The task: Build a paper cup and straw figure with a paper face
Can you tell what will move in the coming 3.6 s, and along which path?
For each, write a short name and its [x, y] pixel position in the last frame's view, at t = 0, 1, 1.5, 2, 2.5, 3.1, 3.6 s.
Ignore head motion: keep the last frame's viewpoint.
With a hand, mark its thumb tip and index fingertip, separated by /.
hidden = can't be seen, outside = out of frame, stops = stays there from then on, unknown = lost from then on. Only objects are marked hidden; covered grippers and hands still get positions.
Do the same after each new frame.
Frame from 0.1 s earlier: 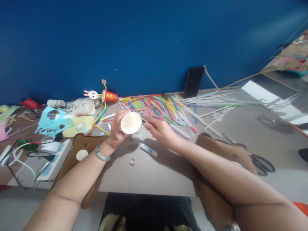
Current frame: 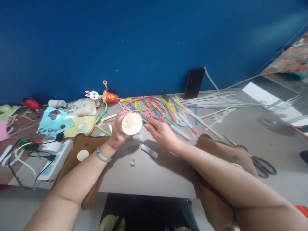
white paper cup: [132, 124] [126, 119] [134, 126] [135, 126] [135, 126] [132, 126] [129, 124]
small dark thread snips: [146, 121] [150, 118] [153, 125] [152, 125] [155, 124] [152, 124] [147, 126]
left hand: [138, 131]/[129, 114] [137, 126]/[130, 114] [136, 130]/[142, 121] [139, 134]/[142, 121] [139, 135]/[139, 118] [129, 119]/[141, 124] [125, 118]/[138, 119]
right hand: [144, 124]/[153, 132] [148, 119]/[153, 129] [145, 126]/[146, 126] [147, 126]/[150, 129] [145, 125]/[146, 127] [144, 127]/[150, 128] [143, 128]/[147, 132]

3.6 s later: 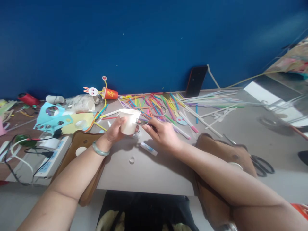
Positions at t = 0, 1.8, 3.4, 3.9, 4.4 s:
small dark thread snips: [147, 124] [143, 129] [146, 126] [147, 126] [142, 127]
right hand: [143, 125]/[147, 129] [141, 132]/[147, 134] [143, 128]/[148, 128] [142, 128]/[150, 131] [141, 131]/[148, 134]

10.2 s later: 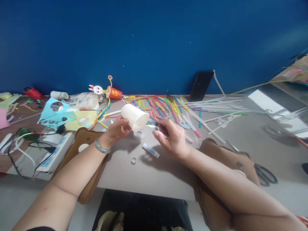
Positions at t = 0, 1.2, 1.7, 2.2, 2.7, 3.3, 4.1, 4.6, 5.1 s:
small dark thread snips: [156, 126] [149, 126] [149, 126] [148, 127] [147, 127] [149, 126] [148, 126] [147, 126] [149, 123]
left hand: [130, 119]/[136, 110] [134, 123]/[136, 107] [135, 126]/[135, 109] [134, 125]/[138, 110] [132, 124]/[136, 110] [134, 125]/[134, 108] [135, 126]/[135, 108] [135, 125]/[135, 109] [132, 122]/[132, 105]
right hand: [152, 132]/[155, 126] [148, 127]/[153, 128] [148, 128]/[154, 130] [147, 130]/[154, 131] [147, 129]/[152, 131] [149, 128]/[153, 128] [148, 128]/[153, 129] [148, 129]/[152, 130] [148, 126]/[153, 126]

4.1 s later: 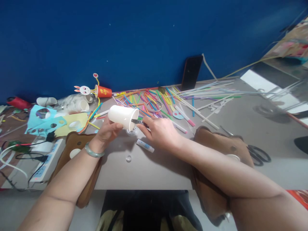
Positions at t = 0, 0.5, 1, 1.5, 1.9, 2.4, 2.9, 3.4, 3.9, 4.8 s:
white paper cup: [123, 117] [123, 118] [120, 115] [122, 117] [123, 118] [124, 118] [120, 114] [125, 119] [137, 122] [131, 119]
small dark thread snips: [139, 122] [138, 122] [139, 119] [139, 121] [139, 122] [139, 122] [145, 130] [148, 118] [150, 114] [148, 122]
left hand: [123, 124]/[123, 105] [123, 123]/[123, 106] [120, 120]/[120, 102] [122, 123]/[123, 105] [123, 124]/[122, 105] [124, 124]/[123, 106] [117, 118]/[119, 103] [126, 130]/[125, 107] [138, 134]/[129, 105] [134, 124]/[129, 112]
right hand: [139, 124]/[145, 124] [138, 125]/[144, 125] [137, 122]/[144, 122] [137, 124]/[143, 123] [138, 124]/[144, 124] [138, 125]/[145, 125] [136, 134]/[144, 129] [138, 123]/[143, 126] [147, 118]/[151, 120] [147, 125]/[141, 117]

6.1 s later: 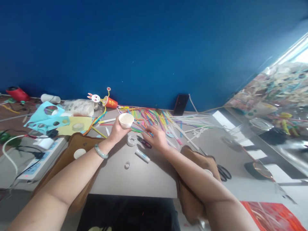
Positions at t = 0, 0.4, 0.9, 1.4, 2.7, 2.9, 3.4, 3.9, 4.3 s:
black smartphone: [180, 105] [182, 103] [181, 104] [146, 176] [141, 176] stops
right hand: [143, 132]/[145, 132] [176, 108]/[186, 108] [174, 106]/[184, 105] [156, 195]/[155, 172] [147, 169]/[155, 161] [150, 166]/[154, 161] [153, 206]/[155, 199] [148, 215]/[154, 209] [135, 222]/[145, 200]

